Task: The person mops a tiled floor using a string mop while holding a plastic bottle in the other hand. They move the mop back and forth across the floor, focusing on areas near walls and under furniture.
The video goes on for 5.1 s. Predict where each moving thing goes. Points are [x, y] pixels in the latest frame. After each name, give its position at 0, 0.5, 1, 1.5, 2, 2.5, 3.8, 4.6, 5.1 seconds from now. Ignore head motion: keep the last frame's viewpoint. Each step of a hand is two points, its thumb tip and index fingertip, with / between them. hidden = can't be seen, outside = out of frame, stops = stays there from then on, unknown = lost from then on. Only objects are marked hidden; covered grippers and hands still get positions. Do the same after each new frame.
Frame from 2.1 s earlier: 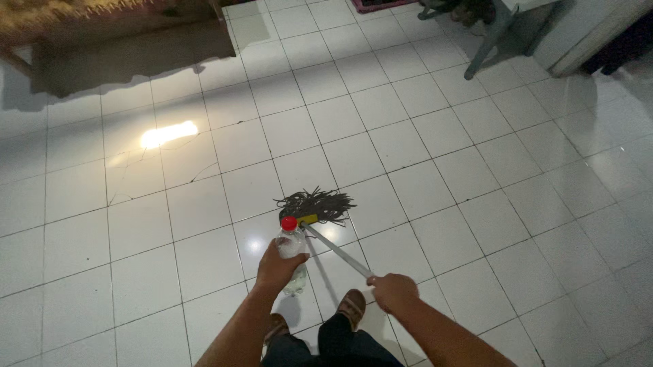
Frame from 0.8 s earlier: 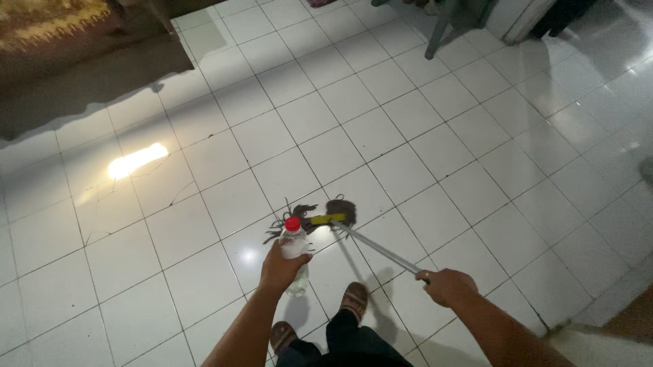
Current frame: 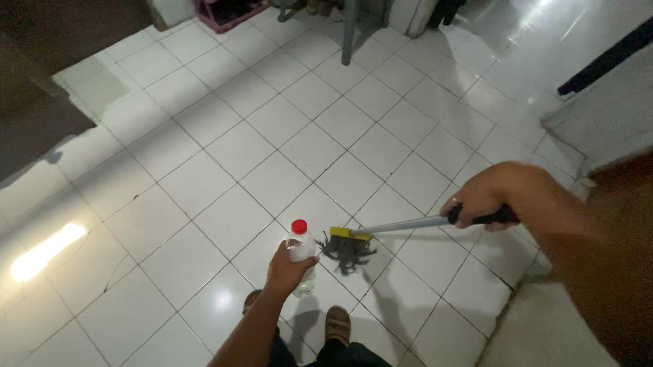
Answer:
string mop with yellow clamp: [396, 225] [347, 235] [325, 236] [347, 282] [358, 311] [292, 282] [341, 355] [365, 341] [360, 339]
clear plastic bottle with red cap: [301, 256] [281, 236] [262, 236] [265, 252] [256, 274] [264, 277] [321, 295] [456, 271] [348, 248]
left hand: [317, 259]/[298, 245] [294, 242]/[282, 224] [272, 245]/[266, 224] [273, 264]/[271, 238] [265, 288]/[264, 259] [271, 291]/[274, 263] [330, 312]/[337, 280] [455, 294]/[459, 272] [348, 267]/[350, 241]
right hand: [463, 228]/[446, 218] [371, 292]/[374, 276] [338, 310]/[344, 289] outside outside outside/[313, 351] outside outside outside

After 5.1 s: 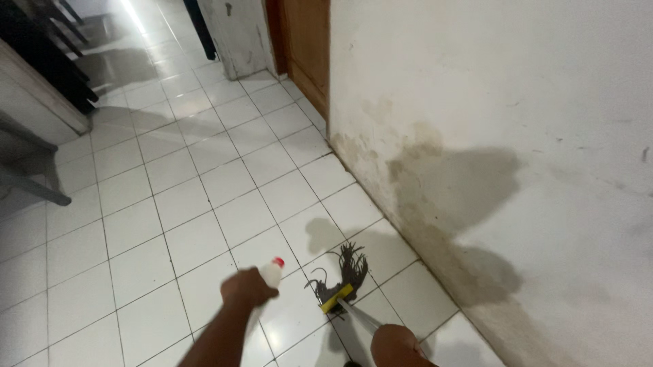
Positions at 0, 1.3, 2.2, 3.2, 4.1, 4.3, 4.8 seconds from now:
string mop with yellow clamp: [349, 309] [364, 310] [368, 300] [357, 290] [315, 278] [354, 258] [335, 266]
clear plastic bottle with red cap: [260, 290] [268, 350] [275, 346] [287, 285] [274, 327] stops
left hand: [276, 297]/[257, 285] [283, 346]/[260, 327] [288, 338]/[259, 327] [304, 272]/[280, 265] [285, 315]/[265, 308] stops
right hand: [391, 340]/[392, 336] [414, 338]/[416, 329] [417, 344]/[415, 335] [410, 309]/[413, 308] [386, 307]/[392, 303] [424, 300]/[434, 301] [368, 301]/[372, 297]

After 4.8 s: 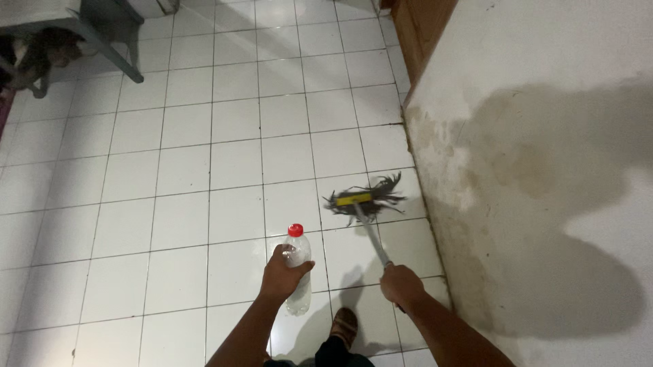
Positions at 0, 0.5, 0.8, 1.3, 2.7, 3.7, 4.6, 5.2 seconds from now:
string mop with yellow clamp: [368, 228] [386, 230] [435, 221] [445, 198] [347, 224] [382, 236] [354, 236] [265, 264]
clear plastic bottle with red cap: [297, 268] [284, 292] [290, 298] [290, 294] [277, 313] [301, 324] [260, 313] [232, 324]
left hand: [313, 265]/[292, 250] [299, 285]/[279, 272] [304, 293]/[285, 278] [305, 289]/[286, 275] [291, 306]/[273, 292] [315, 320]/[295, 304] [273, 310]/[256, 292] [246, 319]/[230, 301]
right hand: [392, 274]/[396, 271] [453, 286]/[457, 273] [471, 269]/[477, 274] [572, 219]/[572, 225] [388, 273]/[380, 260] [414, 291]/[410, 278] [389, 296]/[389, 285] [308, 342]/[293, 315]

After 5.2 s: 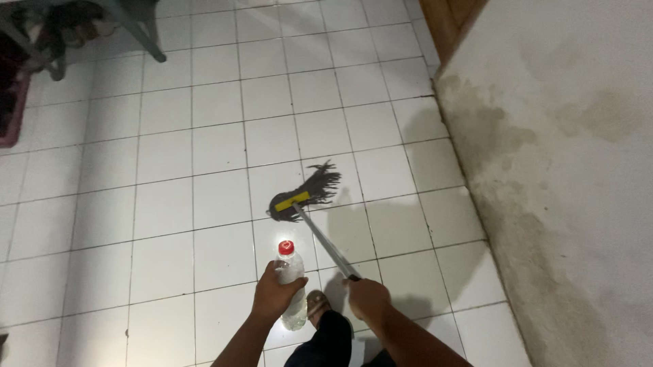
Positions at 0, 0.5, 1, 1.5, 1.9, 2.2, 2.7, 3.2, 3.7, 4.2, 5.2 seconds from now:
string mop with yellow clamp: [314, 229] [431, 238] [433, 235] [344, 256] [363, 227] [329, 248] [319, 249] [288, 273] [401, 253] [432, 252] [455, 256]
clear plastic bottle with red cap: [291, 284] [327, 282] [337, 297] [326, 302] [320, 299] [299, 314] [275, 328] [264, 320] [294, 305] [314, 293] [333, 298]
left hand: [306, 279]/[285, 264] [342, 283]/[321, 264] [352, 293]/[331, 279] [341, 296]/[318, 282] [335, 295]/[313, 281] [314, 309]/[292, 295] [288, 322]/[268, 310] [278, 315]/[259, 302] [308, 302]/[289, 286] [327, 293]/[307, 273] [349, 295]/[326, 276]
right hand: [363, 304]/[345, 279] [491, 320]/[486, 306] [441, 307]/[442, 277] [415, 296]/[406, 278] [434, 243]/[427, 234] [380, 291]/[368, 271] [356, 297]/[354, 279] [349, 311]/[349, 299] [451, 310]/[458, 311] [463, 321]/[472, 309] [497, 327]/[492, 314]

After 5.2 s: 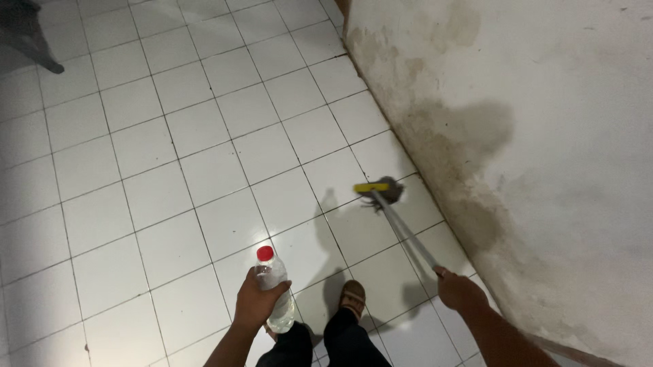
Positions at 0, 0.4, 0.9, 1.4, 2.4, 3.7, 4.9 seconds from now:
string mop with yellow clamp: [397, 220] [390, 202] [395, 197] [416, 205] [427, 201] [410, 198] [369, 235]
clear plastic bottle with red cap: [273, 288] [291, 287] [307, 287] [336, 268] [341, 287] [342, 286] [305, 284]
left hand: [288, 282]/[266, 268] [305, 280]/[284, 268] [322, 282]/[299, 268] [351, 268]/[328, 250] [356, 289]/[331, 269] [357, 288]/[336, 268] [319, 288]/[301, 266]
right hand: [442, 278]/[437, 267] [414, 251]/[413, 239] [430, 263]/[426, 251] [441, 275]/[440, 261] [469, 280]/[473, 268] [412, 249]/[419, 236] [387, 309]/[393, 312]

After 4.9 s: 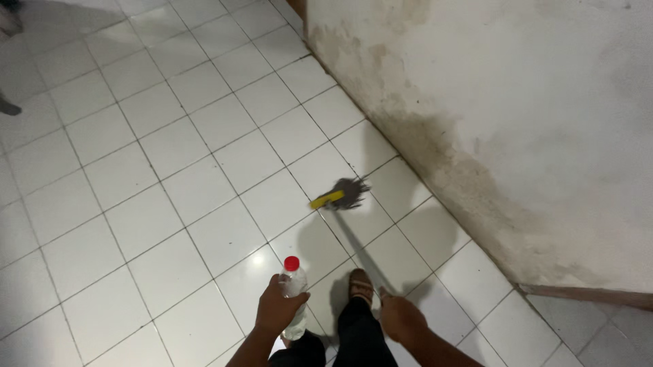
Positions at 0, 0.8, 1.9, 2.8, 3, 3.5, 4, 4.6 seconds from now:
string mop with yellow clamp: [349, 232] [331, 260] [399, 247] [433, 232] [402, 205] [438, 241] stops
clear plastic bottle with red cap: [293, 297] [275, 297] [352, 292] [348, 218] [338, 200] [379, 148] [463, 116] [369, 111]
left hand: [307, 296]/[286, 279] [289, 299]/[270, 281] [367, 297]/[350, 270] [363, 223]/[347, 198] [353, 201]/[341, 182] [383, 158]/[378, 144] [477, 136]/[482, 123] [382, 121]/[378, 112]
right hand: [380, 302]/[387, 304] [394, 330]/[398, 316] [429, 312]/[433, 297] [421, 279]/[430, 280] [421, 269]/[426, 264] [466, 281]/[468, 288] [443, 278]/[450, 286] [437, 284]/[444, 289]

